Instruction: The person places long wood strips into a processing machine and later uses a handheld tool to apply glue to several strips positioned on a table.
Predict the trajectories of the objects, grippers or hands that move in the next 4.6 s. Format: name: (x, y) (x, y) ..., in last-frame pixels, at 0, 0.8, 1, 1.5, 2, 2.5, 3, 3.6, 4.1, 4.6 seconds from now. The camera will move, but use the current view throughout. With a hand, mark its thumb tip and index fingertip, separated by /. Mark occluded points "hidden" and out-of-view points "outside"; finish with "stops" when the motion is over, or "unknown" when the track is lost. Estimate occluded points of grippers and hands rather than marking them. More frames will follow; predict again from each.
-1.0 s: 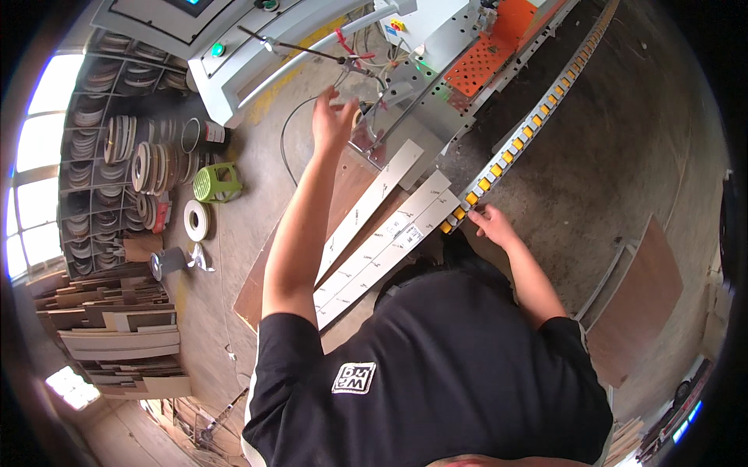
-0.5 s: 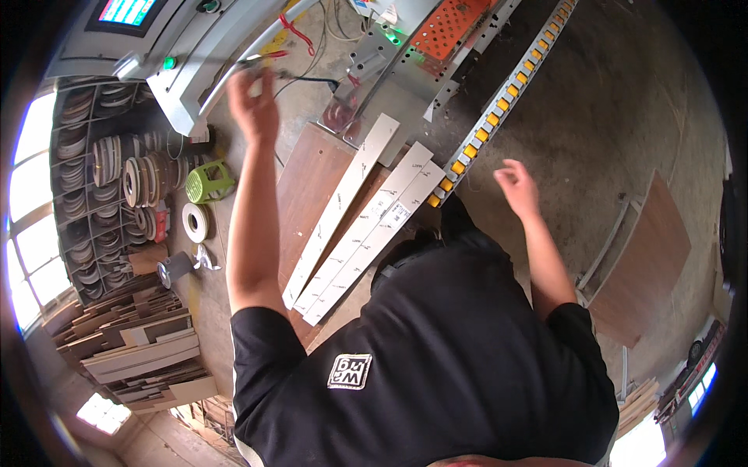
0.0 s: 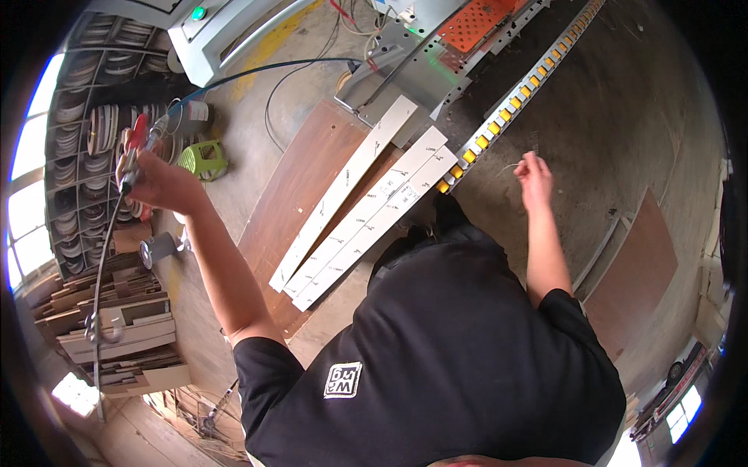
long-nozzle air gun with red trigger: (129, 175) (254, 245) (266, 257) (235, 325) (226, 370) (203, 265) (225, 122) (317, 20) (321, 26) (321, 26)
long white wood strip: (341, 187) (327, 197) (329, 200) (334, 195) (334, 195) (335, 192) (360, 141) (376, 111) (370, 118) (389, 99)
long white wood strip: (366, 210) (345, 208) (348, 208) (353, 201) stops
long white wood strip with label: (379, 224) (360, 223) (362, 220) (367, 215) stops
left hand: (142, 146)/(138, 141) (274, 239)/(263, 226) (275, 260)/(263, 253) (248, 333)/(237, 328) (241, 375)/(233, 371) (210, 265)/(201, 257) (252, 107)/(240, 104) (336, 23)/(328, 23) (304, 211)/(292, 205) (340, 172)/(331, 163)
right hand: (523, 157)/(520, 157) (379, 219)/(358, 166) (380, 218)/(359, 166) (375, 229)/(350, 181) (377, 225)/(352, 178) (364, 227)/(351, 181) (390, 135)/(398, 97) (380, 142)/(390, 101) (389, 125)/(405, 80) (422, 79)/(440, 43)

